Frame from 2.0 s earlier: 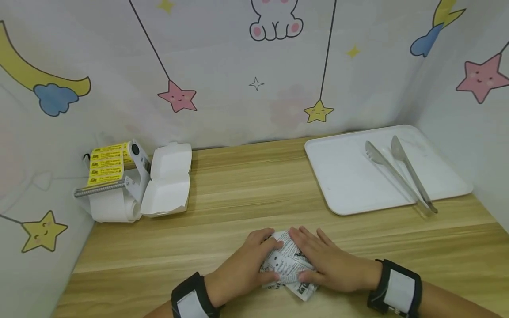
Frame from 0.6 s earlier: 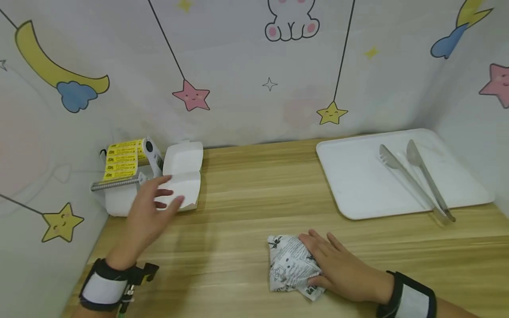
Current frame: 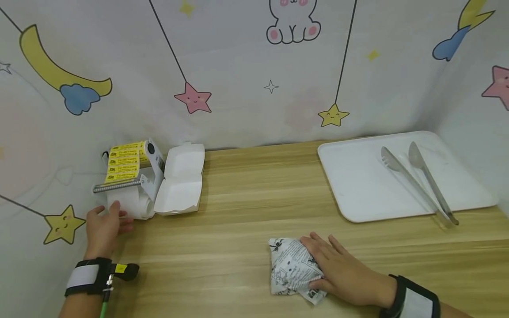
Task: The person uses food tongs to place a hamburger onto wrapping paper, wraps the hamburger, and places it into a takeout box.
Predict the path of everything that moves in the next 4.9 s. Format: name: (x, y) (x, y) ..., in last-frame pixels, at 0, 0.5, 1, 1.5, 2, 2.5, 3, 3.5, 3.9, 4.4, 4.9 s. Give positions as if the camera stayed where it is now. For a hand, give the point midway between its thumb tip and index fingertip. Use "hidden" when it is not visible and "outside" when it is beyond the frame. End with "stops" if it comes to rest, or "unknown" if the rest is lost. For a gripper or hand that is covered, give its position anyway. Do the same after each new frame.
yellow label sticker: (122, 178) (122, 178) (122, 178) (122, 178) (115, 187) (116, 187) (116, 182) (195, 203) (306, 283) (298, 286) (296, 290)
left hand: (107, 204) (115, 206) (113, 212) (106, 211) (99, 195) (99, 193) (98, 184) (173, 197) (285, 258) (292, 262) (292, 265)

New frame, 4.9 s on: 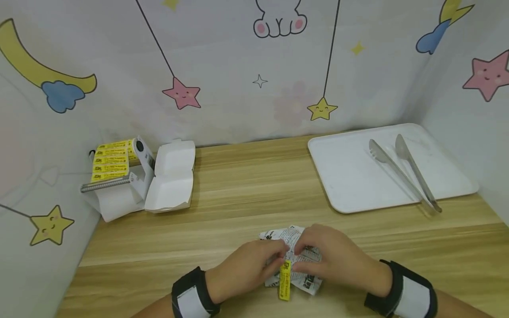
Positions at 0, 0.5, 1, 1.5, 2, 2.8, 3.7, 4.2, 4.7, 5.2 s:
yellow label sticker: (285, 280) (292, 283) (296, 266) (297, 255) (298, 239) stops
right hand: (288, 260) (284, 263) (289, 247) (292, 237) (296, 224) (291, 224) (288, 242) (289, 240) (292, 250) (291, 249)

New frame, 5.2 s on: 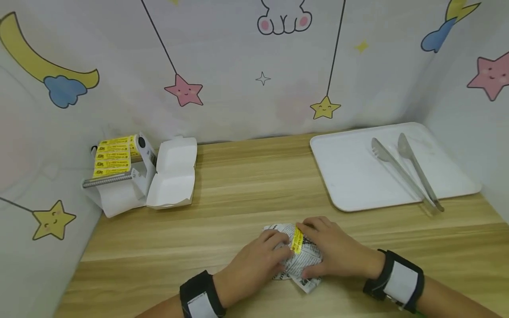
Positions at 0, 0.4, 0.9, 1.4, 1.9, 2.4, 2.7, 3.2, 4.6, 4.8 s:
hamburger wrapped in printed paper: (296, 254) (297, 253) (294, 253) (294, 252) (294, 246) (296, 246) (296, 246) (294, 243) (292, 209) (292, 209)
yellow label sticker: (297, 240) (297, 239) (297, 241) (298, 239) (297, 230) (296, 229) (296, 229) (298, 227) (295, 193) (295, 193)
left hand: (283, 262) (283, 260) (279, 250) (280, 245) (280, 241) (269, 231) (234, 218) (274, 242) (183, 199) (182, 205)
right hand: (293, 247) (294, 246) (291, 251) (292, 244) (293, 239) (299, 234) (302, 234) (296, 241) (302, 201) (304, 201)

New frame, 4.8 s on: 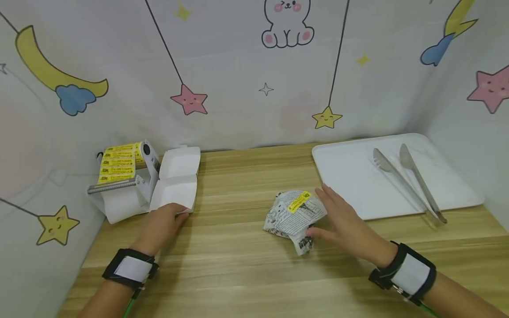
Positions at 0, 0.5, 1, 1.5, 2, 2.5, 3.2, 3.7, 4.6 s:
clamshell takeout box: (177, 180) (192, 184) (227, 196) (246, 226) (253, 253) (252, 245) stops
left hand: (184, 211) (203, 214) (238, 240) (244, 277) (248, 317) (256, 258) (289, 211) (288, 217) (287, 216)
right hand: (306, 209) (282, 204) (244, 230) (268, 259) (280, 297) (293, 234) (301, 212) (299, 217) (308, 218)

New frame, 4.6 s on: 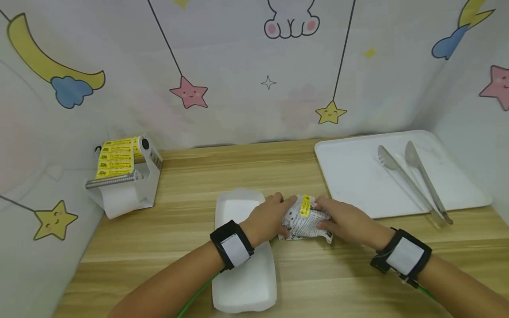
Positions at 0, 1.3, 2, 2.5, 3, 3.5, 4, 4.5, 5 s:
hamburger wrapped in printed paper: (305, 218) (303, 216) (244, 258) (244, 272) (246, 270) (244, 269) (244, 266) (248, 264) (257, 258)
clamshell takeout box: (245, 251) (245, 251) (245, 251) (245, 251) (245, 251) (208, 253) (211, 248) (215, 248) (234, 240)
yellow label sticker: (305, 206) (306, 207) (245, 245) (242, 260) (244, 257) (243, 255) (244, 252) (250, 250) (262, 244)
left hand: (288, 214) (284, 213) (222, 259) (225, 276) (228, 274) (227, 272) (224, 272) (230, 255) (240, 246)
right hand: (310, 217) (314, 216) (260, 254) (260, 263) (259, 265) (257, 267) (260, 269) (257, 267) (270, 262)

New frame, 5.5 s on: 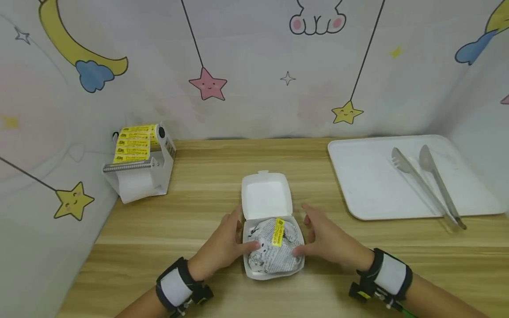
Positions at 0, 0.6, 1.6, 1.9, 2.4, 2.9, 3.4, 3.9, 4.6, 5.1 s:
hamburger wrapped in printed paper: (274, 246) (274, 244) hidden hidden hidden hidden hidden (277, 264) hidden hidden
clamshell takeout box: (270, 221) (272, 220) (277, 242) (278, 242) (277, 241) (277, 243) (277, 240) (276, 240) (280, 241) (281, 241)
left hand: (250, 223) (255, 230) (247, 231) (246, 232) (250, 227) (253, 229) (247, 222) (244, 216) (253, 243) (253, 244)
right hand: (291, 226) (285, 233) (290, 229) (291, 229) (293, 229) (293, 236) (291, 228) (293, 220) (295, 234) (293, 239)

